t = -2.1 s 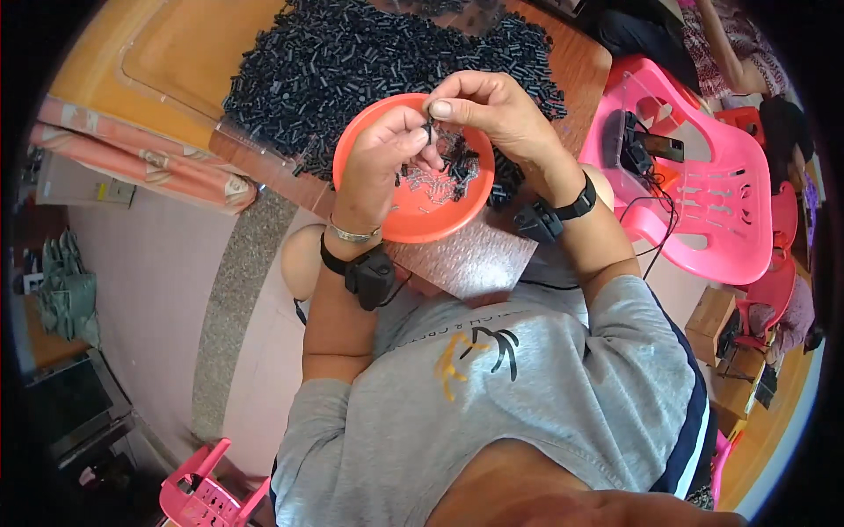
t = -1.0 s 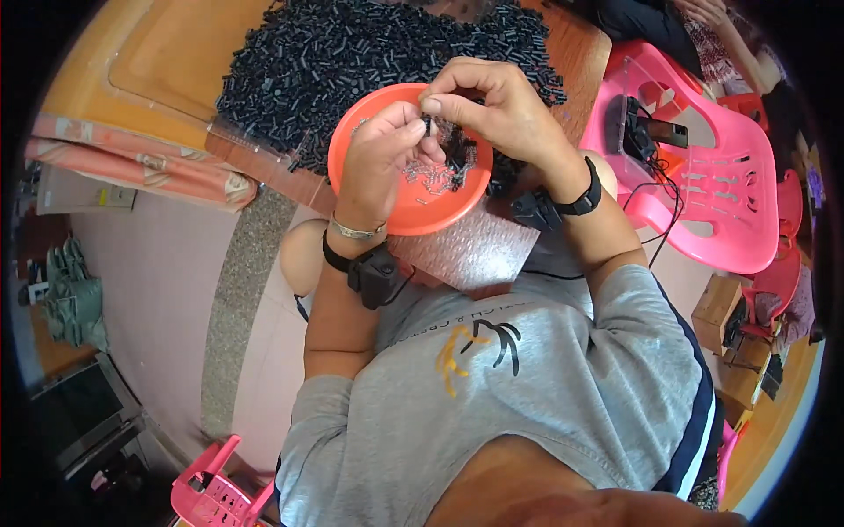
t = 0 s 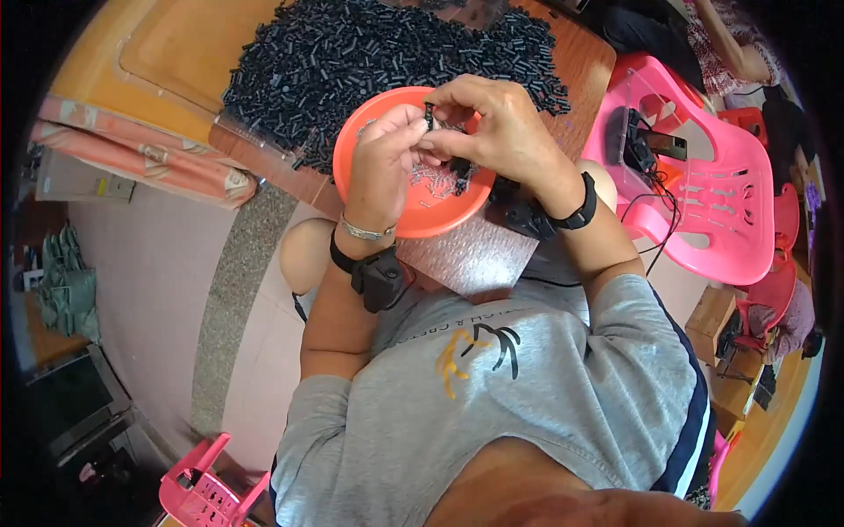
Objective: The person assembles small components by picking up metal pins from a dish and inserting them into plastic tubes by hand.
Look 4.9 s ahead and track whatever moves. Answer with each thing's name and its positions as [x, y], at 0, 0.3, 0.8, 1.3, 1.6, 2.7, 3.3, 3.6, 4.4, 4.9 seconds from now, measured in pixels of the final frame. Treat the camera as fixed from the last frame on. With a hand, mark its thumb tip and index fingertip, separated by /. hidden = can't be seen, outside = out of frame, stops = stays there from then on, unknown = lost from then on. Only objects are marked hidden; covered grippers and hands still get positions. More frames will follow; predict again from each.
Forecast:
left hand: [418, 116]/[438, 122] [417, 117]/[434, 122] [428, 123]/[438, 133] [419, 121]/[436, 123] [413, 119]/[428, 124] [399, 115]/[417, 121] [370, 99]/[388, 106] [360, 99]/[378, 106] [387, 103]/[404, 103] [394, 108]/[414, 106]
right hand: [434, 135]/[435, 102] [430, 131]/[432, 102] [435, 109]/[432, 113] [430, 111]/[427, 109] [425, 138]/[423, 106] [464, 104]/[460, 68] [464, 32]/[461, 23] [441, 67]/[442, 55] [410, 109]/[402, 93] [413, 127]/[406, 101]

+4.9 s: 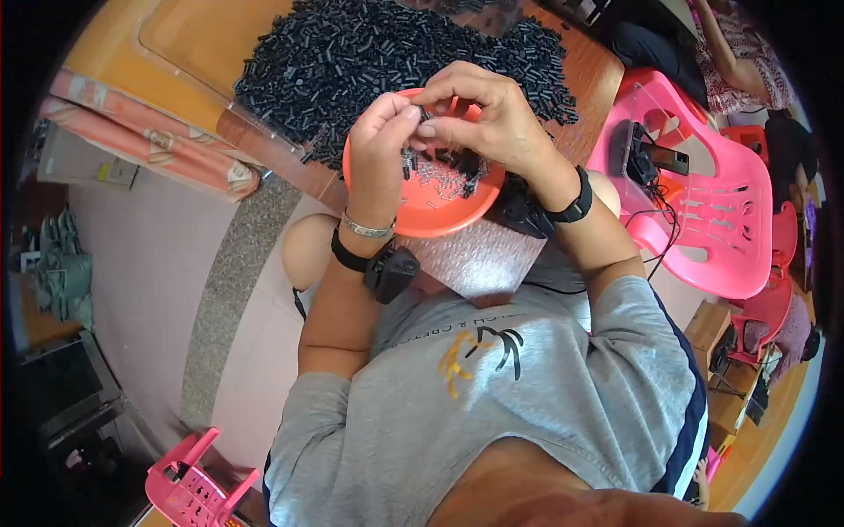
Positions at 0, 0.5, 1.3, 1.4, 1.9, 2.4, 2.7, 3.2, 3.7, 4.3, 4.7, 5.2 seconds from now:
black plastic tube: [422, 115] [418, 117] [382, 99] [381, 100] [381, 101] [380, 102] [379, 102] [379, 101] [383, 103] [428, 119] stops
left hand: [409, 107]/[428, 107] [403, 111]/[431, 103] [363, 100]/[384, 105] [362, 101]/[384, 104] [364, 100]/[383, 105] [367, 98]/[382, 104] [360, 101]/[380, 107] [362, 101]/[382, 106] [369, 100]/[385, 105] [417, 115]/[432, 122] [428, 119]/[434, 127] [423, 123]/[430, 124]
right hand: [427, 127]/[421, 102] [428, 130]/[417, 106] [444, 177]/[434, 168] [442, 176]/[437, 168] [440, 178]/[436, 165] [440, 192]/[433, 179] [443, 197]/[435, 186] [443, 193]/[438, 187] [428, 139]/[419, 135] [444, 96]/[432, 88] [440, 103]/[432, 95] [455, 96]/[445, 85]

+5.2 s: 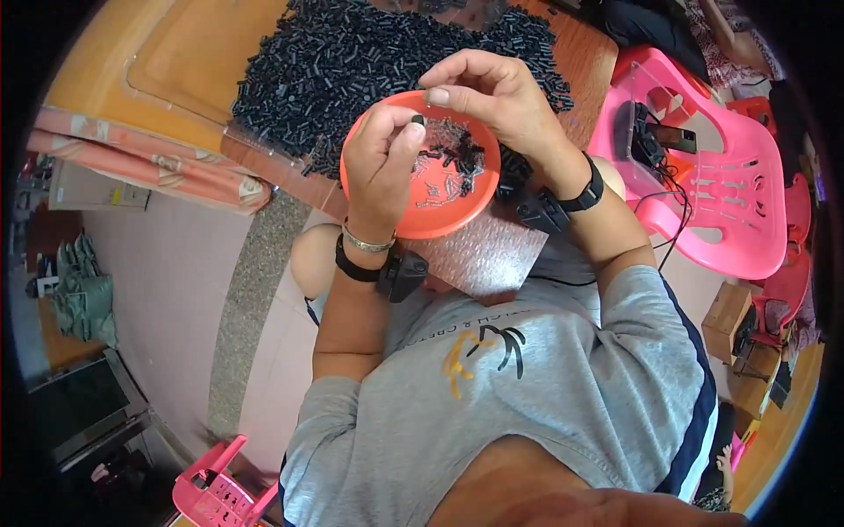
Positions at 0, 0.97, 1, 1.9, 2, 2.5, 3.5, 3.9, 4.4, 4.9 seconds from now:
black plastic tube: [418, 121] [410, 130] [409, 129] [415, 118] [417, 120] [423, 122] [423, 120] [414, 122] [366, 109] [376, 110]
small dark pin insert: [427, 97] hidden hidden [418, 113] [419, 116] [424, 98] [421, 110] hidden hidden hidden
left hand: [409, 126]/[417, 126] [395, 120]/[415, 123] [394, 120]/[414, 122] [404, 120]/[420, 124] [409, 122]/[423, 126] [417, 123]/[430, 131] [419, 127]/[430, 128] [404, 117]/[424, 111] [351, 113]/[371, 113] [360, 110]/[379, 113]
right hand: [436, 96]/[426, 86] [426, 132]/[410, 117] [425, 131]/[409, 115] [430, 116]/[419, 105] [430, 119]/[420, 110] [434, 97]/[422, 88] [431, 112]/[417, 102] [422, 133]/[407, 111] [444, 143]/[436, 134] [446, 160]/[434, 146]

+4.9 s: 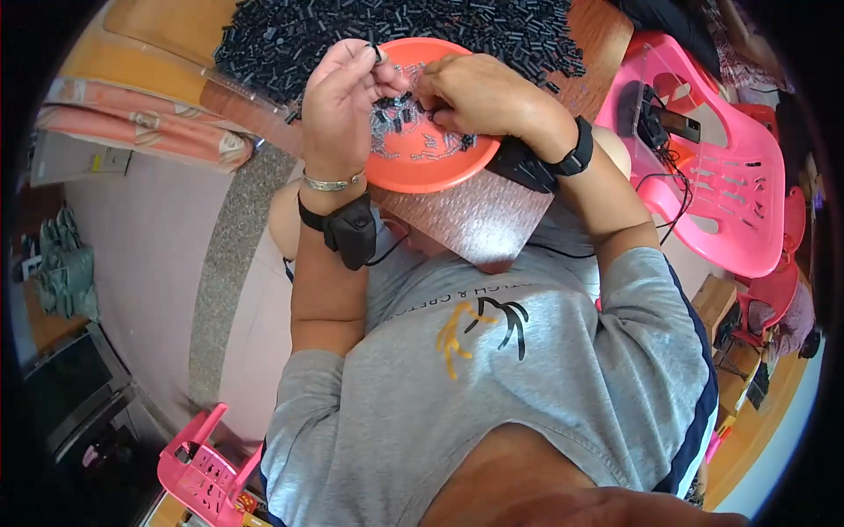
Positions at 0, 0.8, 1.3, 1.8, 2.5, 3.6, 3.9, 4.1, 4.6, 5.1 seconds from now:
black plastic tube: [376, 53] [418, 69] [428, 71] [435, 74] [433, 76] [421, 61] [419, 57] [423, 62] [431, 74] [428, 69]
small dark pin insert: hidden [427, 44] [425, 55] [431, 58] [430, 62] [418, 51] [422, 52] [424, 53] [430, 54] [421, 52]
left hand: [359, 52]/[380, 56] [406, 66]/[424, 67] [419, 68]/[429, 76] [427, 71]/[437, 81] [422, 71]/[433, 81] [414, 64]/[425, 74] [416, 65]/[430, 72] [427, 73]/[440, 75] [425, 74]/[435, 79] [417, 64]/[430, 74]
right hand: [446, 114]/[434, 99] [435, 39]/[422, 37] [434, 52]/[426, 52] [439, 52]/[433, 61] [440, 57]/[432, 60] [434, 78]/[427, 52] [431, 67]/[429, 56] [429, 66]/[432, 65] [434, 51]/[427, 52] [429, 46]/[419, 49]

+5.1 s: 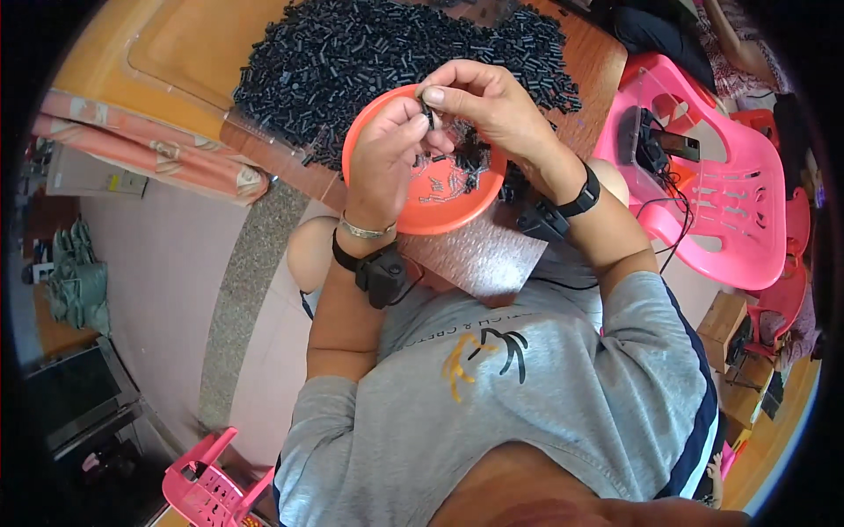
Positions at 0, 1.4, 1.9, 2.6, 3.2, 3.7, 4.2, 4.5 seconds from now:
small dark pin insert: [422, 101] [416, 100] [418, 106] [430, 120] [416, 104] [416, 106] hidden hidden
left hand: [418, 113]/[432, 122] [406, 112]/[430, 110] [409, 117]/[432, 116] [422, 123]/[436, 134] [407, 115]/[433, 108] [404, 113]/[430, 115] [403, 114]/[429, 111] [405, 112]/[430, 104]
right hand: [428, 95]/[420, 98] [425, 132]/[425, 99] [424, 137]/[429, 104] [435, 113]/[428, 110] [423, 128]/[414, 100] [422, 135]/[411, 98] stops

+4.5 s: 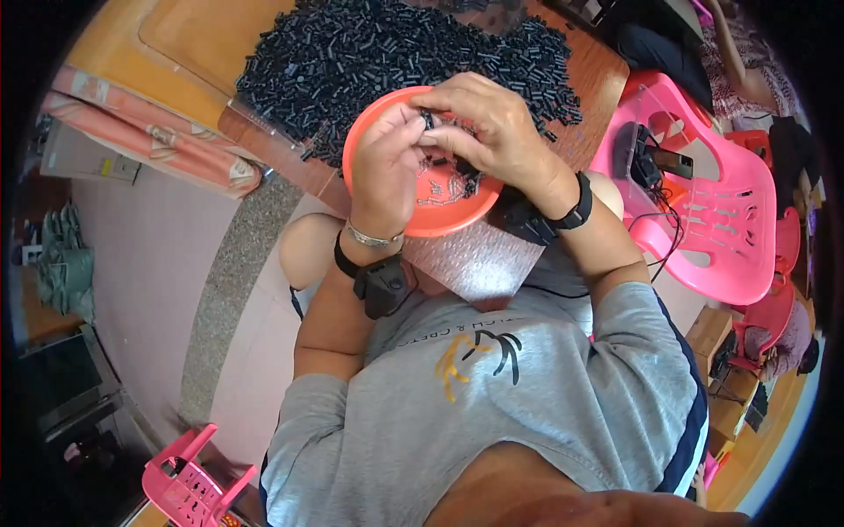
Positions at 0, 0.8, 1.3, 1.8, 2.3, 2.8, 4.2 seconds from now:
left hand: [412, 114]/[438, 108] [420, 123]/[440, 120] [420, 120]/[440, 116] [421, 119]/[440, 117] [418, 119]/[440, 106] [425, 123]/[451, 112] [361, 91]/[377, 98]
right hand: [428, 138]/[421, 101] [433, 146]/[427, 114] [437, 144]/[423, 105] [440, 150]/[436, 105] [437, 147]/[435, 104] [444, 147]/[446, 107] unknown

